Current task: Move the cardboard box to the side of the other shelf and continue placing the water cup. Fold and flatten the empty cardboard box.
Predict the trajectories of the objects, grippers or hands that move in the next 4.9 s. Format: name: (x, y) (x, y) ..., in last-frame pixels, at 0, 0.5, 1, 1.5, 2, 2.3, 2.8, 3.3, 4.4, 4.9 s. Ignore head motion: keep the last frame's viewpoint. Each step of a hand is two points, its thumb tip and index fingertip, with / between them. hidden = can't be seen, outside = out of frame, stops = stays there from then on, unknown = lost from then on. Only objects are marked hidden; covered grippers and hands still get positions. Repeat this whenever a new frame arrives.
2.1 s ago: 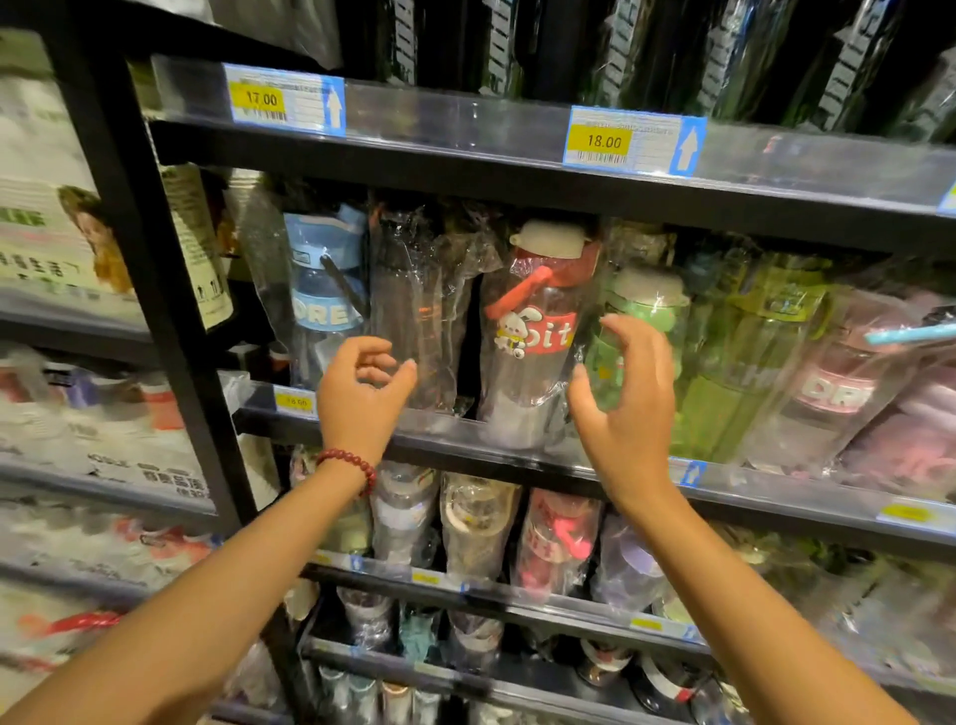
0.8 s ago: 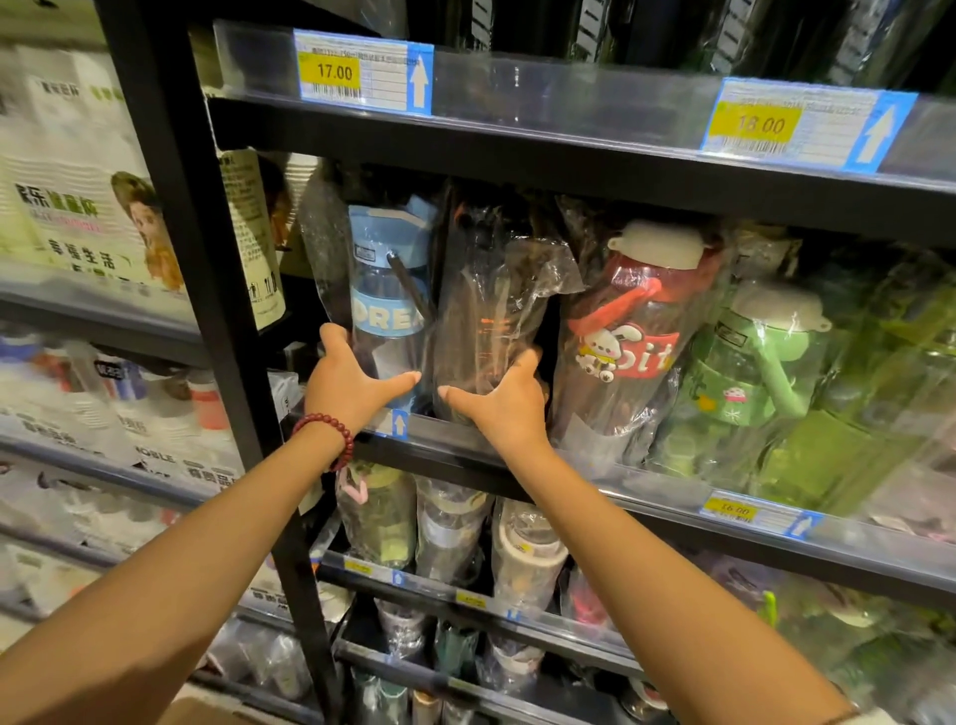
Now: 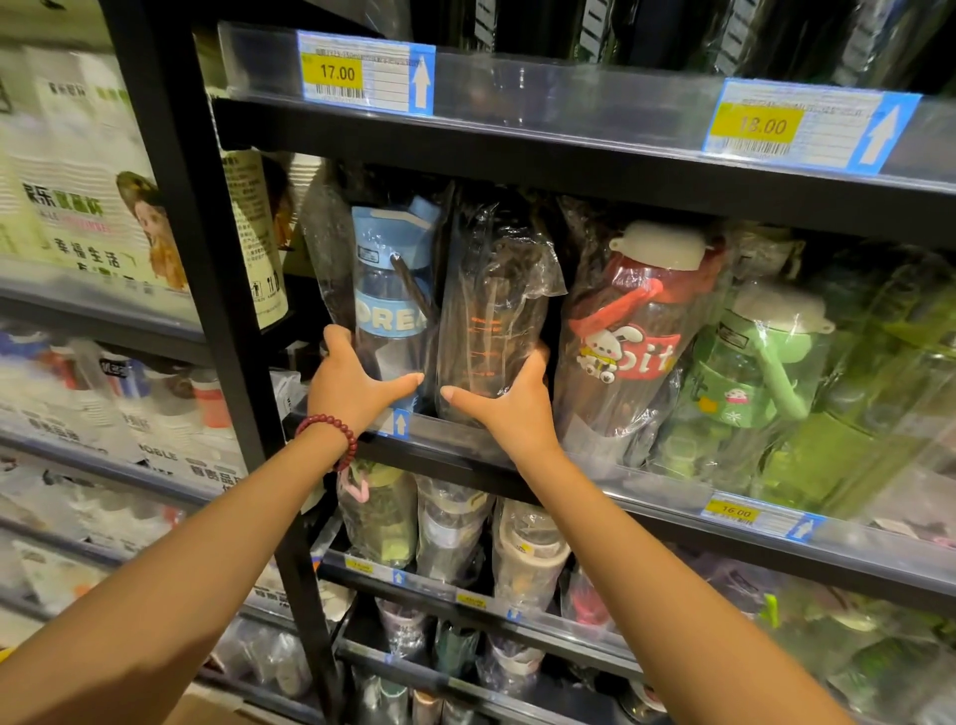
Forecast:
smoky gray water bottle in plastic wrap: (493, 317) (484, 318) (486, 318) (485, 316) (482, 313) (484, 318) (477, 336) hidden hidden hidden
yellow cardboard box: (202, 710) (202, 710) (202, 710) (202, 710) (202, 710) (202, 710) (202, 710) (202, 710) outside outside
left hand: (420, 373)/(360, 344) (420, 372)/(359, 344) (420, 372)/(358, 342) (422, 373)/(361, 344) (415, 378)/(365, 343) (414, 379)/(364, 344) (263, 583)/(208, 551) outside outside outside
right hand: (444, 387)/(526, 344) (457, 386)/(500, 357) (465, 385)/(509, 348) (455, 383)/(510, 357) (455, 392)/(502, 363) (473, 398)/(532, 351) (402, 528)/(432, 462) outside outside outside

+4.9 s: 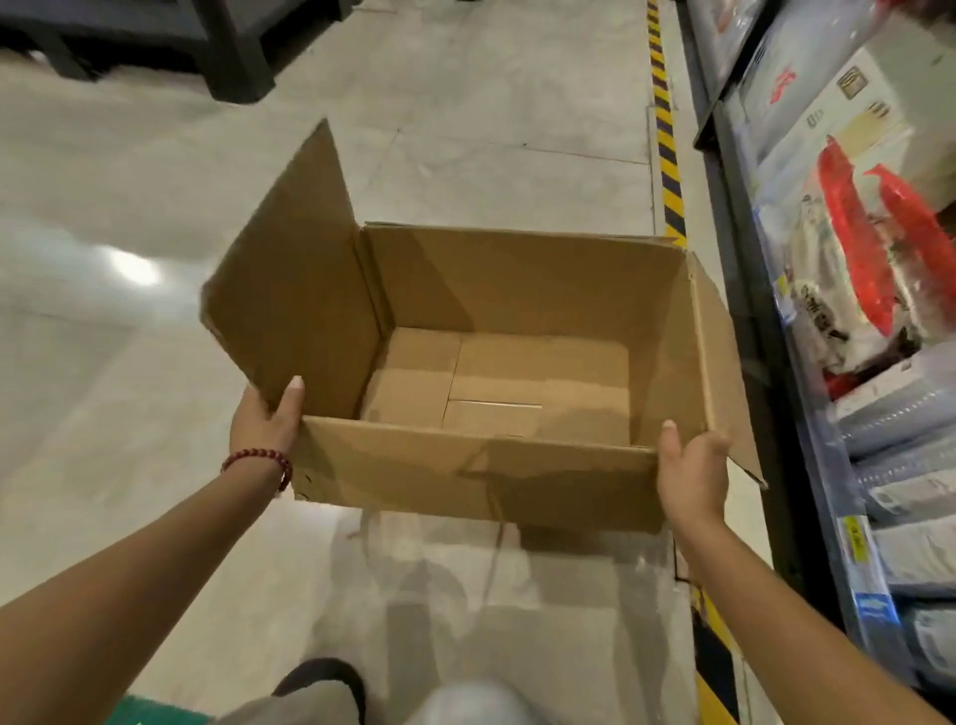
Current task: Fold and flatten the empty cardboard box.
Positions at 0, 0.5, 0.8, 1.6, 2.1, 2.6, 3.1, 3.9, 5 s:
yellow cardboard box: (496, 386) (518, 396) (519, 419) (481, 455) (493, 441) (487, 436) (471, 412) (398, 346) (401, 373)
left hand: (296, 371)/(273, 368) (282, 367)/(281, 379) (279, 377)/(275, 390) (230, 394)/(229, 417) (253, 410)/(256, 412) (248, 373)/(248, 390) (217, 356)/(233, 361) (214, 410)/(226, 400) (281, 344)/(151, 283)
right hand: (669, 419)/(713, 425) (680, 424)/(753, 403) (680, 443)/(766, 399) (673, 469)/(670, 413) (707, 455)/(688, 447) (665, 448)/(717, 405) (711, 402)/(687, 423) (595, 419)/(610, 385) (548, 337)/(670, 276)

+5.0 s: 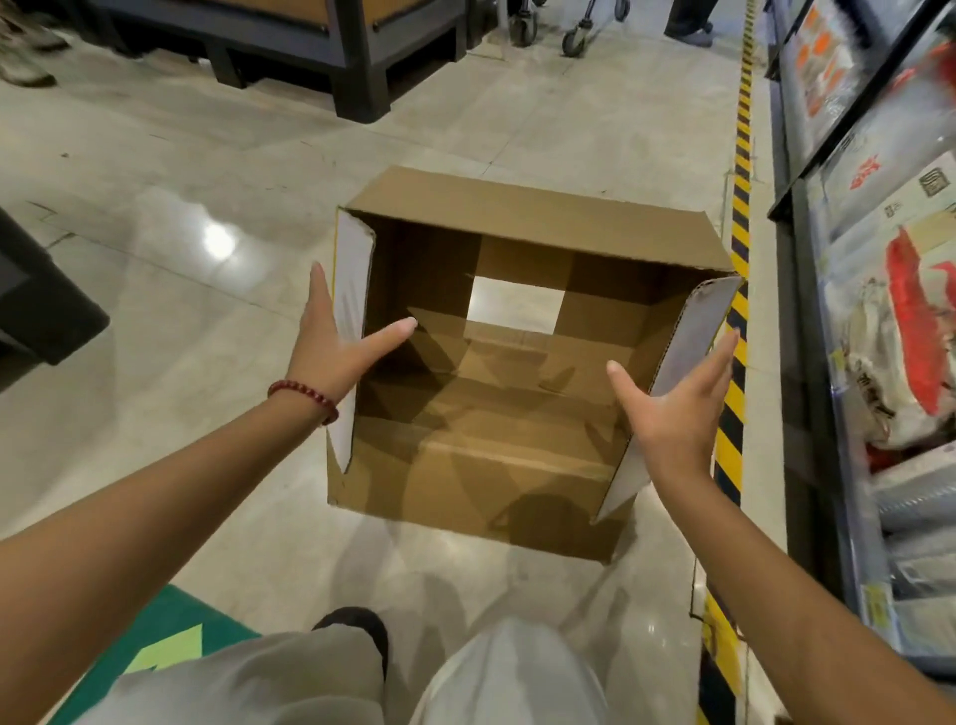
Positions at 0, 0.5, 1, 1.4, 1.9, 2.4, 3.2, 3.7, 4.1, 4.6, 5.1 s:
yellow cardboard box: (508, 359) (510, 370) (490, 384) (492, 381) (470, 379) (491, 371) (447, 352) (416, 343) (418, 333) (411, 333) (407, 327)
left hand: (410, 323)/(322, 261) (343, 385)/(330, 345) (326, 407)/(302, 386) (264, 407)/(278, 360) (374, 350)/(347, 274) (438, 374)/(436, 366) (324, 360)/(364, 318) (264, 365)/(317, 326) (478, 404)/(472, 348) (444, 425)/(450, 352) (332, 394)/(370, 347)
right hand: (618, 357)/(733, 325) (653, 443)/(692, 390) (589, 467)/(661, 425) (664, 429)/(716, 376) (616, 378)/(650, 344) (655, 422)/(656, 386) (561, 461)/(562, 464) (371, 436)/(388, 434) (504, 384)/(528, 381) (519, 338)/(574, 306) (465, 362)/(515, 353)

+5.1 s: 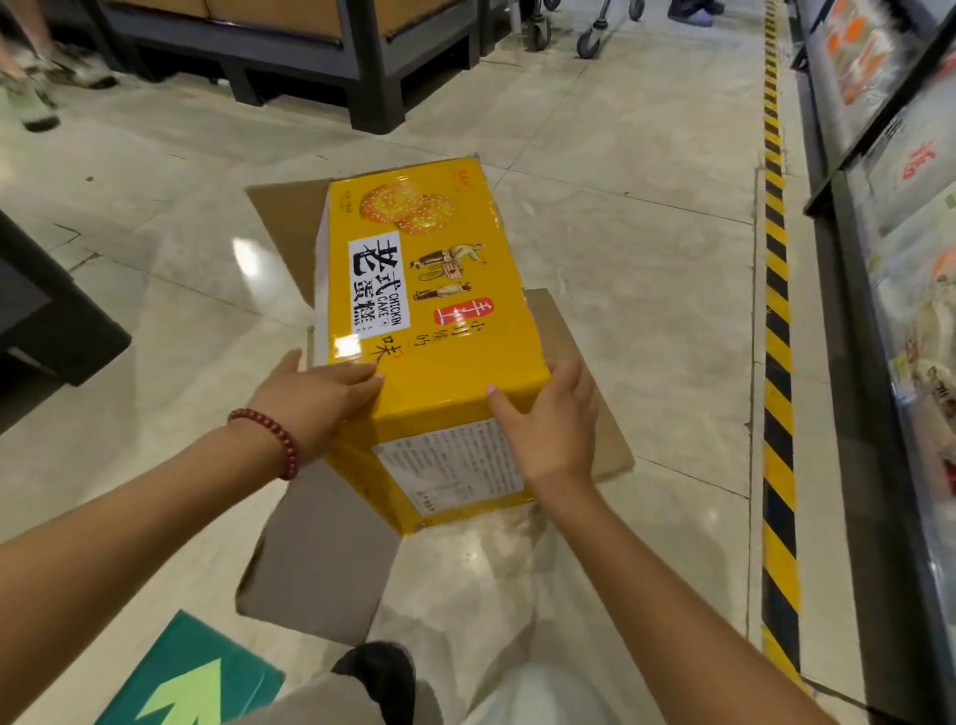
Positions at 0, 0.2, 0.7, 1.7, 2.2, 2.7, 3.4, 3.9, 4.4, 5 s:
yellow cardboard box: (430, 344) (424, 337) (417, 343) (420, 335) (398, 325) (407, 331) (379, 333) (380, 334) (370, 340) (379, 350)
left hand: (352, 417)/(391, 366) (310, 392)/(359, 356) (455, 457)/(461, 369) (407, 443)/(447, 361) (310, 405)/(359, 342) (400, 349)/(422, 316) (326, 345)/(276, 240) (333, 345)/(273, 231) (332, 348)/(264, 249) (323, 361)/(274, 264)
right hand: (494, 380)/(548, 370) (456, 432)/(490, 432) (455, 480)/(471, 485) (528, 446)/(539, 457) (376, 468)/(389, 454) (354, 456)/(349, 437) (369, 404)/(413, 341) (390, 407)/(409, 394) (367, 524)/(390, 522) (461, 335)/(490, 302)

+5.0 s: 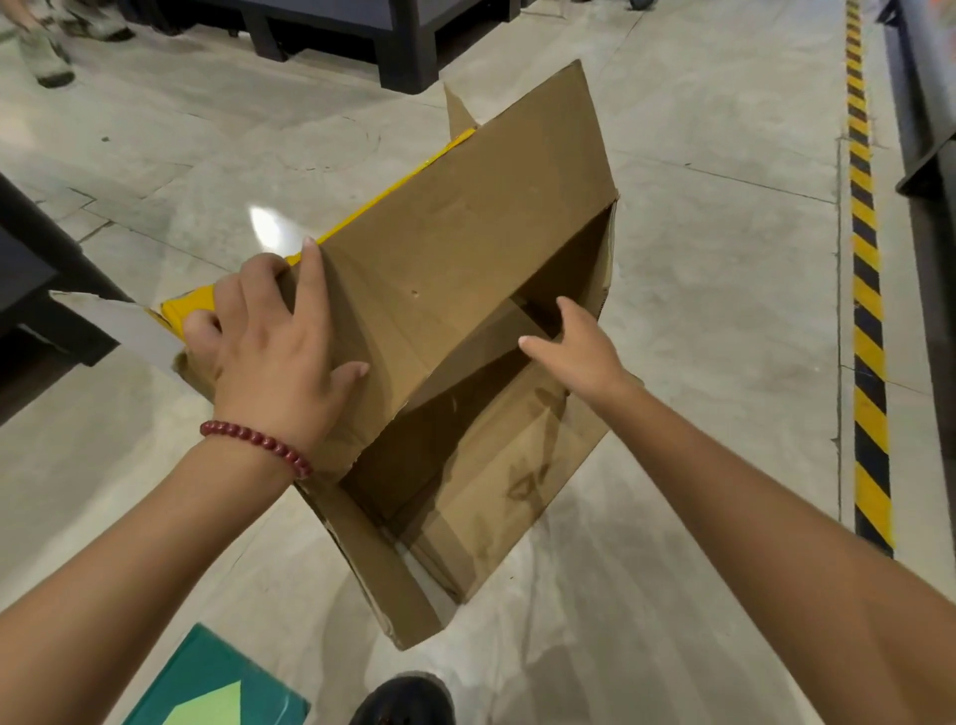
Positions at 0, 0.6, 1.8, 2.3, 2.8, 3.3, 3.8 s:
yellow cardboard box: (426, 351) (449, 336) (499, 357) (494, 375) (501, 383) (581, 432) (588, 438)
left hand: (362, 366)/(303, 244) (412, 373)/(436, 321) (492, 489)/(479, 439) (462, 532)/(457, 486) (470, 544)/(466, 527) (439, 506)/(401, 472) (434, 460)/(409, 473)
right hand: (521, 333)/(554, 292) (616, 319)/(645, 294) (633, 471)/(649, 449) (525, 541)/(538, 537) (534, 555)/(540, 547) (765, 608)/(761, 606) (757, 549)/(767, 558)

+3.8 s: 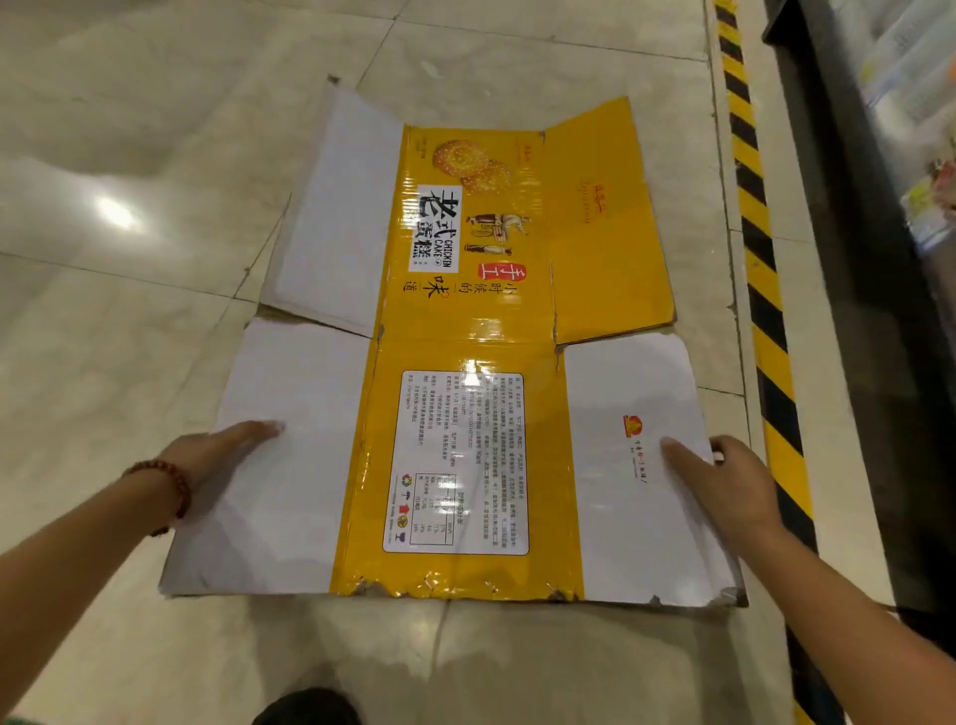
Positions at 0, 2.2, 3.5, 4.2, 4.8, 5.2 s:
yellow cardboard box: (466, 359) hidden hidden hidden hidden outside

